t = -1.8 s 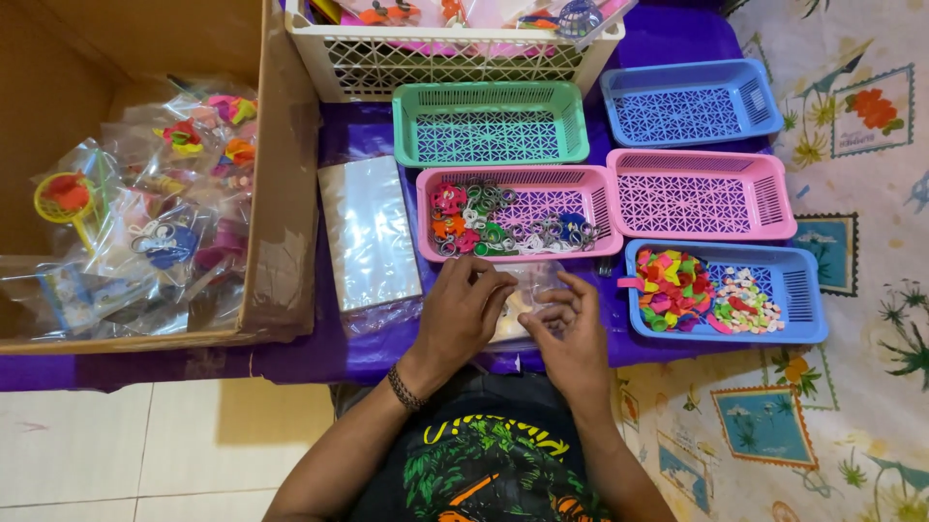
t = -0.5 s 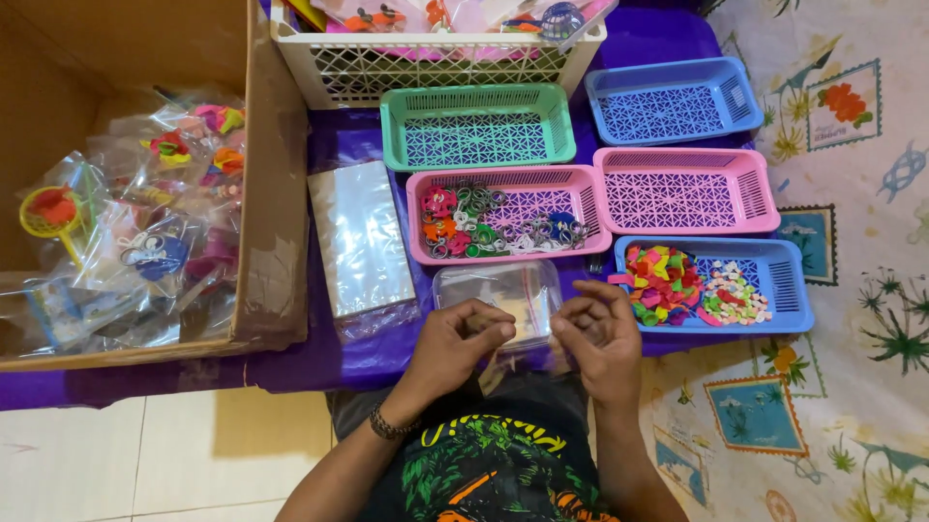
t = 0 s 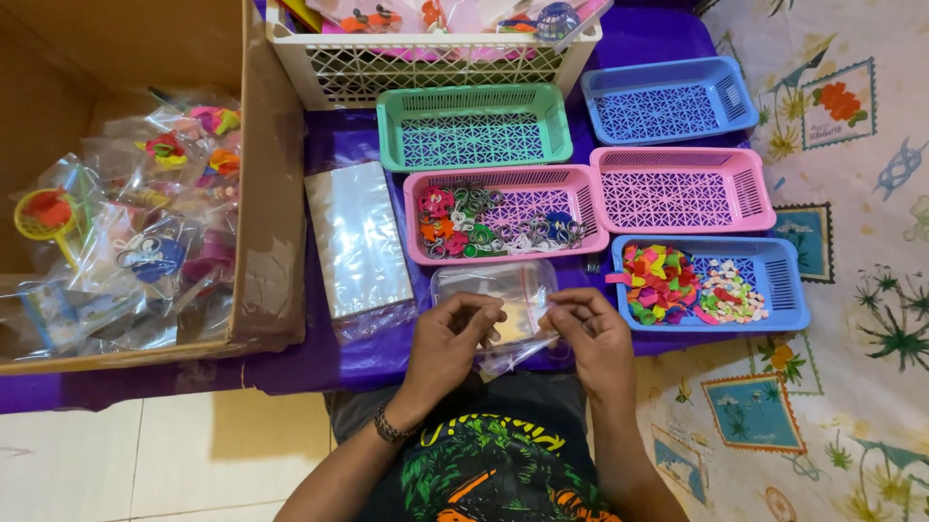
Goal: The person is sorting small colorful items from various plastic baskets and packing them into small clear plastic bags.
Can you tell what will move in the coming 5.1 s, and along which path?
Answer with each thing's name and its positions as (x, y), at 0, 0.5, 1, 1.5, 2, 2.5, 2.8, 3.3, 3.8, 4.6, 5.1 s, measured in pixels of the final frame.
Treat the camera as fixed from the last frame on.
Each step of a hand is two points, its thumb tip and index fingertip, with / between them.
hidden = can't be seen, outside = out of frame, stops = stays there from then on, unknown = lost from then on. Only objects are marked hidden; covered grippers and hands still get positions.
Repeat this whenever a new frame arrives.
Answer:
small clear plastic bag: (520, 342) (516, 346) (515, 352) (506, 344) (503, 336) (493, 330) (490, 326) (494, 317) (483, 306) stops
left hand: (497, 308)/(500, 300) (509, 321)/(501, 305) (503, 316)/(499, 304) (477, 296)/(492, 299) (490, 311)/(515, 289) (487, 314)/(508, 287) (481, 304)/(506, 303) (495, 314)/(496, 291) (478, 303)/(483, 287) (478, 302)/(486, 277) (475, 302)/(483, 277)
right hand: (557, 310)/(558, 293) (528, 333)/(531, 319) (530, 342)/(525, 330) (528, 342)/(527, 328) (532, 341)/(520, 332) (517, 375)/(508, 322) (522, 377)/(507, 321) (533, 351)/(528, 291) (559, 234)/(546, 196) (555, 230)/(549, 213) (563, 225)/(550, 202)

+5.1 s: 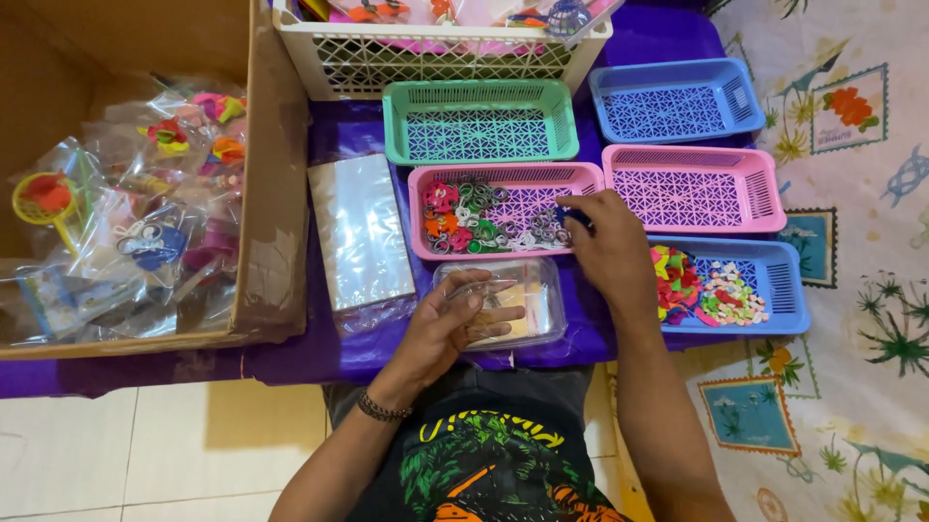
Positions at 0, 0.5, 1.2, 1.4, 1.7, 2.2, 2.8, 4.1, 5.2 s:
small clear plastic bag: (486, 304) (498, 306) (504, 308) (503, 307) (508, 313) (511, 317) (510, 312) stops
blue cartoon charm: (572, 218) (556, 297) (501, 306) (498, 311) (505, 321) (509, 327) (505, 321) stops
white bunny charm: (524, 239) (524, 239) (524, 239) (524, 239) (524, 239) (524, 239) (524, 239) (521, 239) (551, 234)
left hand: (479, 299)/(488, 273) (489, 303)/(483, 254) (474, 298)/(466, 242) (469, 292)/(491, 250) (463, 287)/(500, 261) (464, 282)/(506, 260) (513, 334)/(504, 267) (507, 324)/(500, 280) (509, 324)/(505, 282)
right hand: (569, 224)/(557, 200) (570, 298)/(587, 280) (518, 315)/(513, 305) (523, 314)/(513, 299) (532, 318)/(516, 307) (545, 302)/(544, 292) (521, 321)/(530, 290) (526, 242)/(530, 234) (544, 228)/(550, 201)

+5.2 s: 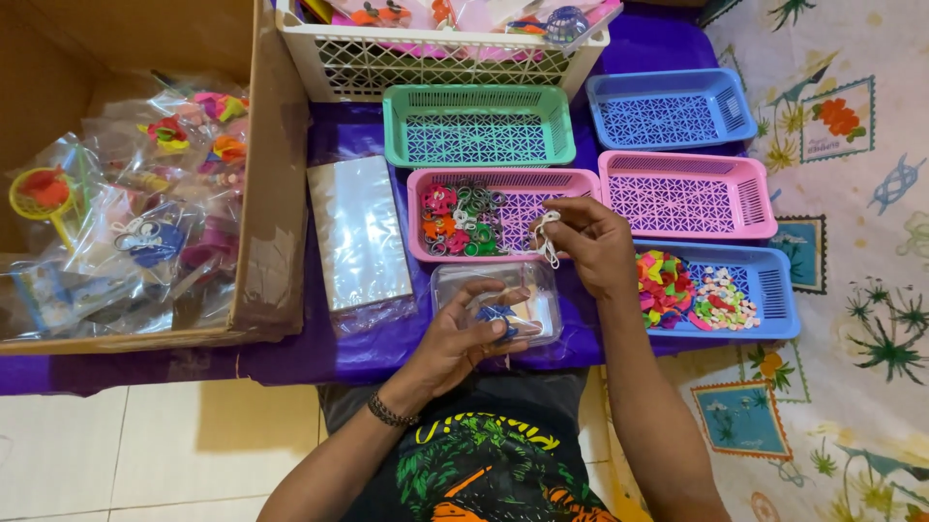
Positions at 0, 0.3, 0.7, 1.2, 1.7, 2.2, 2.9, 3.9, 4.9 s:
white bunny charm: (549, 235) (548, 239) (546, 237) (541, 239) (552, 238) (559, 244) (562, 255) (540, 309) (522, 293)
left hand: (506, 323)/(502, 282) (506, 324)/(503, 283) (508, 327)/(506, 285) (507, 327)/(504, 287) (507, 327)/(505, 286) (506, 327)/(505, 287) (506, 328)/(505, 281) (483, 298)/(500, 270) (482, 301)/(503, 267)
right hand: (542, 229)/(548, 202) (548, 229)/(547, 210) (563, 222)/(548, 214) (550, 239)/(548, 225) (561, 237)/(557, 221) (561, 248)/(560, 229) (569, 249)/(562, 240) (540, 312)/(543, 293) (528, 307)/(526, 281)

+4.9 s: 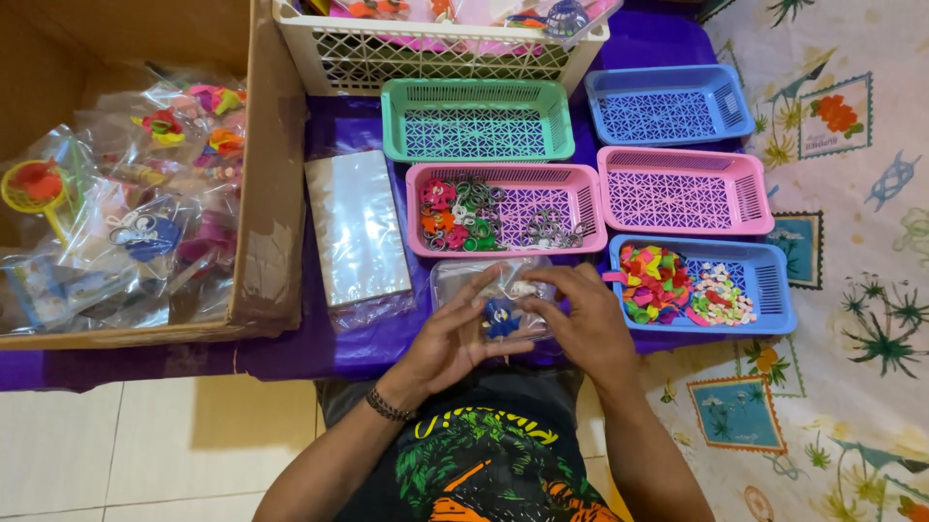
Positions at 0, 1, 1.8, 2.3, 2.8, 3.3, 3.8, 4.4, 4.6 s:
blue cartoon charm: (499, 319) (499, 327) (491, 325) (483, 327) (482, 326) (484, 324) stops
white bunny charm: (521, 289) (487, 296) (478, 299) (478, 298) (476, 297) (478, 299) (480, 300) (469, 293) (468, 300)
metal key rings: hidden hidden hidden (543, 225) (541, 222) (545, 298) (492, 317) (482, 308) (488, 314)
left hand: (481, 297)/(502, 263) (483, 302)/(513, 273) (474, 289)/(516, 272) (469, 289)/(512, 271) (469, 287)/(512, 268) (477, 295)/(506, 269) (472, 294)/(508, 267) (455, 283)/(485, 249) (449, 291)/(481, 247)
right hand: (527, 303)/(525, 276) (575, 313)/(502, 297) (572, 313)/(511, 307) (561, 238)/(550, 234) (545, 221)/(545, 217) (561, 300)/(560, 289) (527, 306)/(513, 301) (550, 305)/(561, 282) (519, 314)/(537, 280)

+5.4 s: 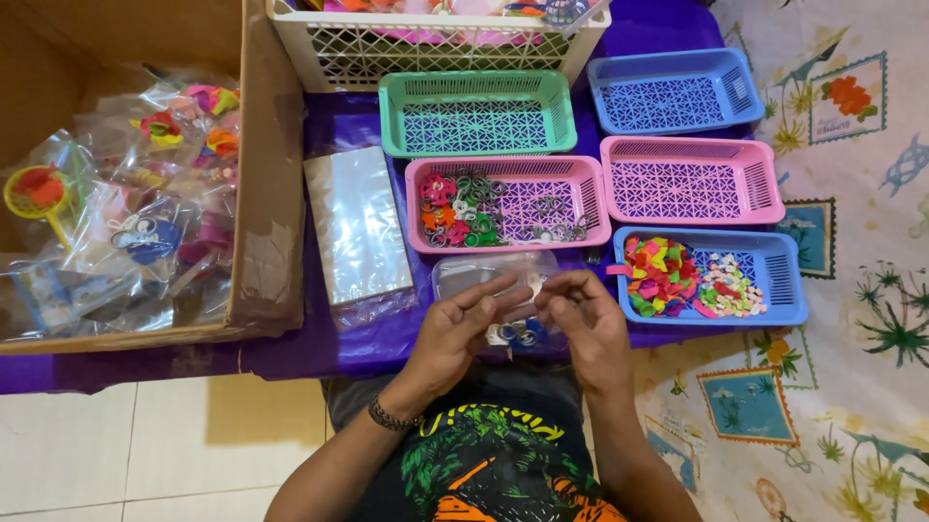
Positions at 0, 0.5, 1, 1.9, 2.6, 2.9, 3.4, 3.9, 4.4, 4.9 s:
small clear plastic bag: (517, 315) (519, 328) (522, 341) (520, 338) (514, 341) (514, 345) (502, 329) (515, 338) (497, 322) (498, 324)
blue cartoon charm: (528, 332) (529, 344) (530, 358) (528, 354) (514, 360) (512, 362) (511, 342) (521, 354) (506, 333) (505, 335)
white bunny charm: (496, 335) (499, 346) (500, 355) (497, 354) (488, 358) (486, 354) (482, 347) (494, 355) (476, 339) (475, 341)
metal key rings: (515, 334) (518, 344) (520, 358) (517, 355) (508, 361) (506, 364) (501, 343) (512, 357) (493, 338) (492, 341)
left hand: (496, 301)/(515, 271) (504, 301)/(521, 277) (516, 301)/(533, 290) (512, 301)/(527, 287) (522, 315)/(528, 290) (521, 321)/(528, 317) (499, 301)/(517, 296) (513, 307)/(529, 299) (481, 286)/(500, 278) (481, 287)/(501, 281)
right hand: (554, 298)/(551, 283) (554, 291)/(554, 295) (527, 299)/(553, 247) (533, 297)/(534, 290) (534, 292)/(534, 296) (544, 287)/(542, 291) (631, 361)/(610, 343) (555, 313)/(552, 294) (613, 341)/(589, 298) (603, 322)/(597, 312)

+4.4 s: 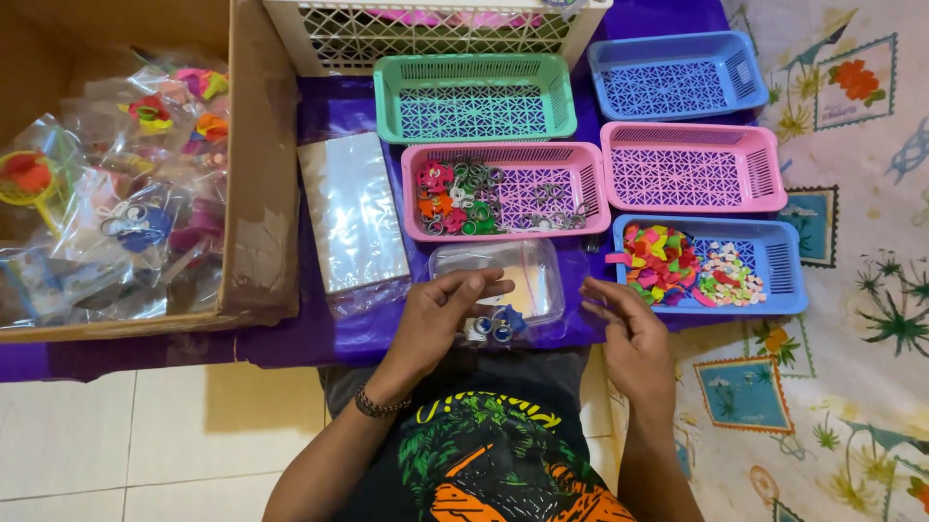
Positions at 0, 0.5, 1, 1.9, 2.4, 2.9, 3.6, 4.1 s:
small clear plastic bag: (496, 312) (498, 314) (498, 315) (509, 320) (516, 310) (512, 313) (514, 307) (513, 302)
left hand: (480, 275)/(499, 267) (480, 277)/(500, 270) (485, 282)/(507, 278) (498, 286)/(520, 284) (487, 280)/(519, 270) (480, 280)/(505, 265) (479, 276)/(505, 261) (478, 271)/(487, 256)
right hand: (613, 331)/(590, 288) (603, 311)/(597, 302) (607, 328)/(617, 322) (628, 316)/(624, 303) (551, 282)/(552, 278) (546, 279)/(551, 271) (553, 278)/(553, 271) (560, 274)/(564, 267)

